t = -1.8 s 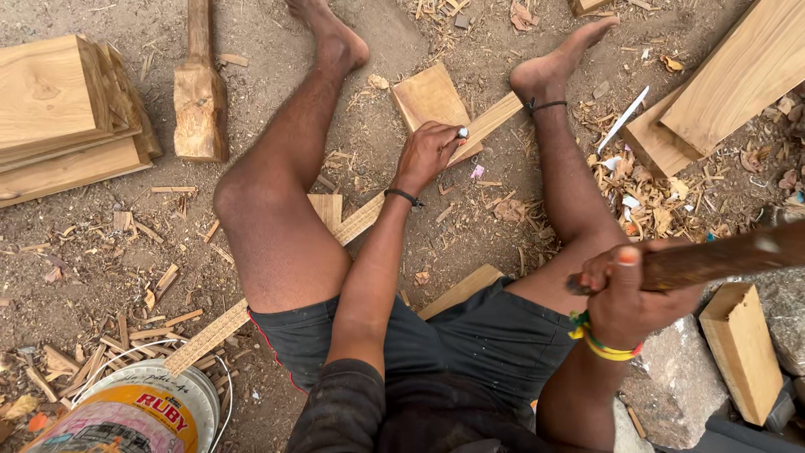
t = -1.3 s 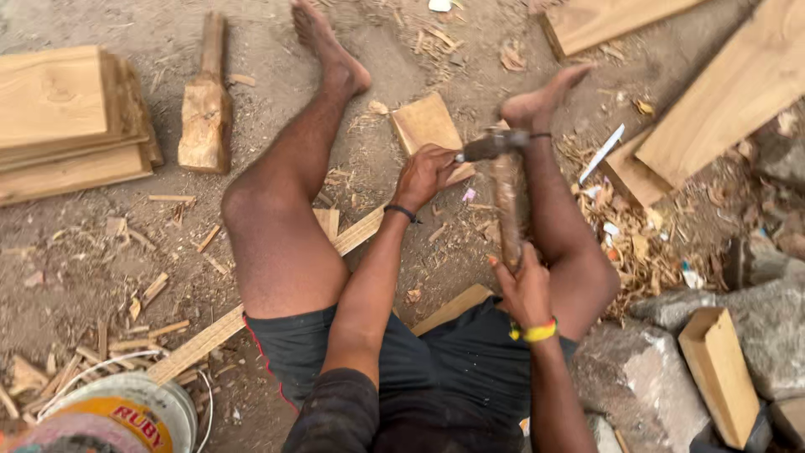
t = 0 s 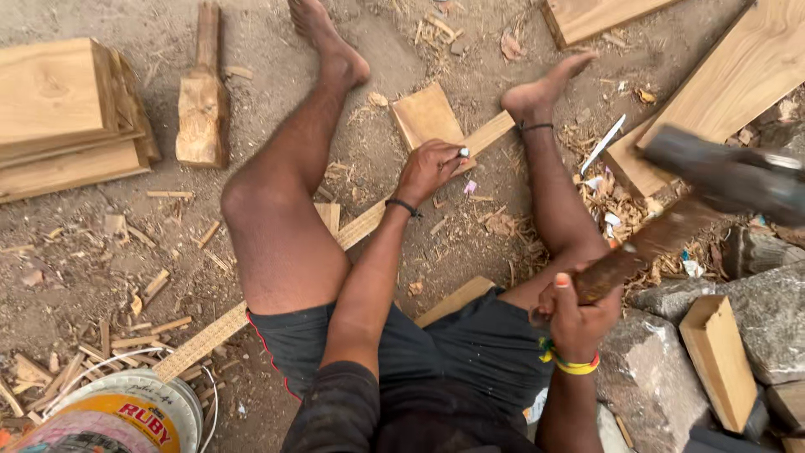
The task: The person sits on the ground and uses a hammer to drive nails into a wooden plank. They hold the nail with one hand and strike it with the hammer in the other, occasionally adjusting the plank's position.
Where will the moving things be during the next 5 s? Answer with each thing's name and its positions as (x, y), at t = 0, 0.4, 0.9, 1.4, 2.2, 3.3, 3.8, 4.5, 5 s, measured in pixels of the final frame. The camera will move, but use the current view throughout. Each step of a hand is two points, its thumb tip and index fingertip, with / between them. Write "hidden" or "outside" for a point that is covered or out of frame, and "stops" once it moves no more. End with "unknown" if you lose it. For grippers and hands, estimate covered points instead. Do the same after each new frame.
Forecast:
hammer with wooden handle: (660, 235) (548, 191) (593, 193) (711, 245) (699, 239) (745, 270) (533, 201) (708, 246) (510, 206)
left hand: (463, 160)/(466, 155) (462, 163)/(465, 154) (464, 144)/(464, 138) (461, 146)/(461, 140) (466, 150)/(468, 142) (467, 156)/(469, 147) (467, 162)/(465, 154) (466, 146)/(467, 141) (463, 146)/(463, 142)
right hand: (562, 273)/(581, 269) (518, 246)/(540, 245) (543, 252)/(548, 247) (614, 252)/(621, 241) (605, 258)/(613, 247) (646, 274)/(646, 265) (513, 257)/(521, 262) (626, 255)/(633, 246) (503, 261)/(516, 261)

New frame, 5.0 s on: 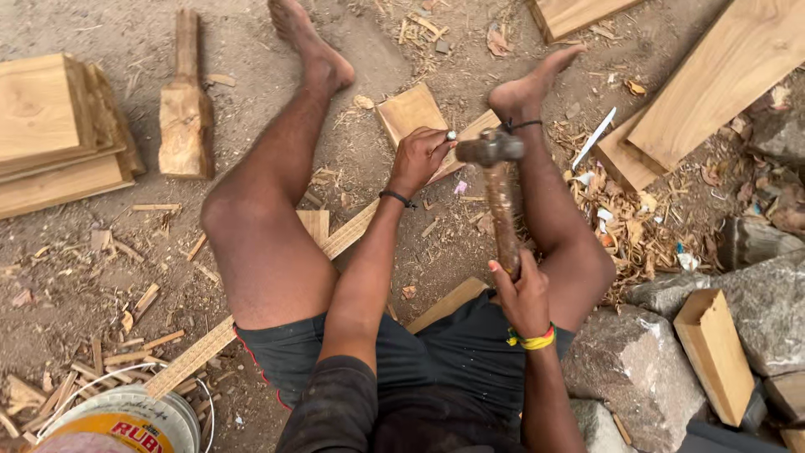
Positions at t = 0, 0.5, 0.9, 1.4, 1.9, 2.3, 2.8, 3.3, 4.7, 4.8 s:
hammer with wooden handle: (499, 205) (697, 243) (491, 192) (683, 245) (494, 193) (572, 188) (492, 181) (532, 169) (631, 190) (506, 184)
metal nail punch: (445, 141) (452, 149) (445, 149) (448, 145) (445, 150) (434, 146) (407, 143) (407, 138) (443, 155) (443, 158)
long patterned wooden strip: (333, 245) (333, 245) (333, 245) (333, 245) (333, 245) (333, 245) (326, 236) (339, 229) (339, 242) (339, 242)
left hand: (452, 144)/(452, 140) (455, 152)/(458, 143) (452, 148)/(454, 143) (455, 151)/(454, 144) (453, 154)/(454, 144) (440, 152)/(438, 146) (418, 149)/(416, 143) (418, 145)/(418, 140) (446, 163)/(447, 154) (446, 164)/(448, 157)
right hand: (494, 261)/(508, 261) (615, 256)/(615, 242) (491, 246)/(504, 246) (601, 264)/(603, 246) (493, 243)/(502, 248) (559, 211)/(552, 218) (487, 216)/(489, 211) (508, 221)/(515, 210) (557, 219)/(583, 212) (505, 222)/(527, 215)

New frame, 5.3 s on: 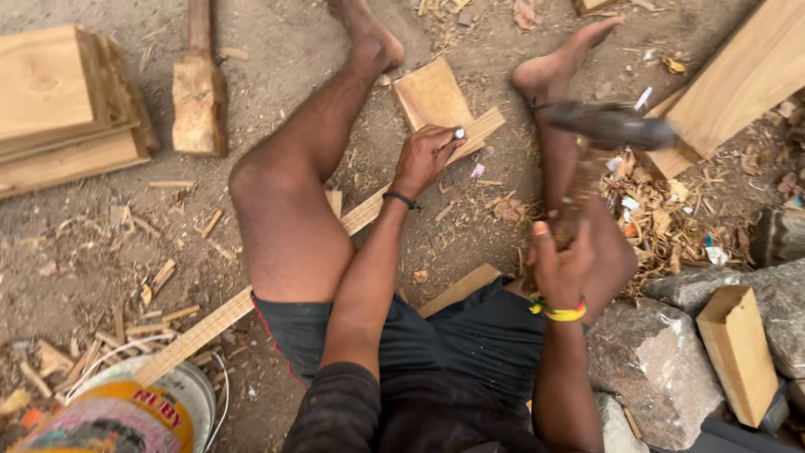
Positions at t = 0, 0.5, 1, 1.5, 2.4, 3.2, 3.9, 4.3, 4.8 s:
hammer with wooden handle: (581, 189) (584, 194) (636, 208) (695, 232) (752, 266) (674, 220) (530, 183) (720, 270) (567, 196)
metal nail punch: (454, 138) (462, 144) (459, 141) (467, 145) (464, 132) (463, 133) (469, 148) (470, 138) (475, 140)
left hand: (458, 144)/(460, 134) (462, 147)/(467, 138) (464, 146)/(463, 141) (467, 149)/(471, 140) (469, 139)/(468, 130) (467, 139)/(470, 133) (470, 145)/(473, 140) (474, 142)/(475, 136) (476, 145)/(479, 137)
right hand: (541, 227)/(553, 221) (538, 214)/(558, 216) (569, 236)/(582, 230) (598, 230)/(606, 228) (684, 254)/(700, 241) (587, 239)/(600, 230) (523, 221)/(538, 222) (642, 259)/(653, 251) (541, 224)/(554, 224)

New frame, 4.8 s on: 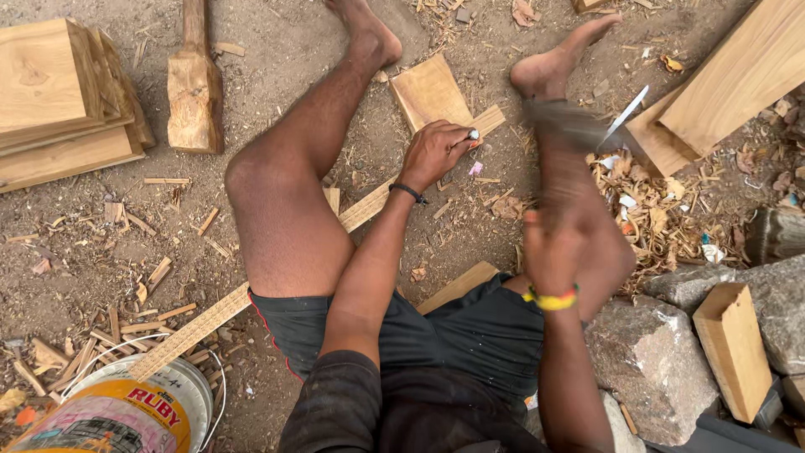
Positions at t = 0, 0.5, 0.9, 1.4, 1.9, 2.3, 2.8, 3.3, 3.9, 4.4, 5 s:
hammer with wooden handle: (560, 189) (670, 210) (710, 247) (558, 170) (732, 264) (515, 170) (667, 196) (502, 184) (689, 187) (608, 150) (695, 193)
metal nail punch: (467, 138) (449, 123) (456, 129) (457, 122) (461, 133) (463, 135) (466, 135) (465, 141) (453, 114) (470, 119) (467, 128)
left hand: (467, 143)/(470, 135) (453, 128)/(456, 120) (462, 132)/(462, 123) (463, 131)/(466, 124) (466, 137)/(466, 130) (466, 139)/(467, 133) (469, 141)/(473, 131) (469, 146)/(470, 135) (461, 121)/(461, 117) (472, 126)/(474, 115) (473, 132)/(474, 122)
right hand: (536, 218)/(548, 218) (600, 221)/(611, 217) (657, 231)/(674, 220) (531, 216)/(539, 218) (656, 245)/(664, 240) (520, 208)/(533, 209) (586, 226)/(596, 220) (512, 224)/(525, 213) (606, 221)/(612, 210) (544, 200)/(558, 197) (606, 226)/(616, 215)

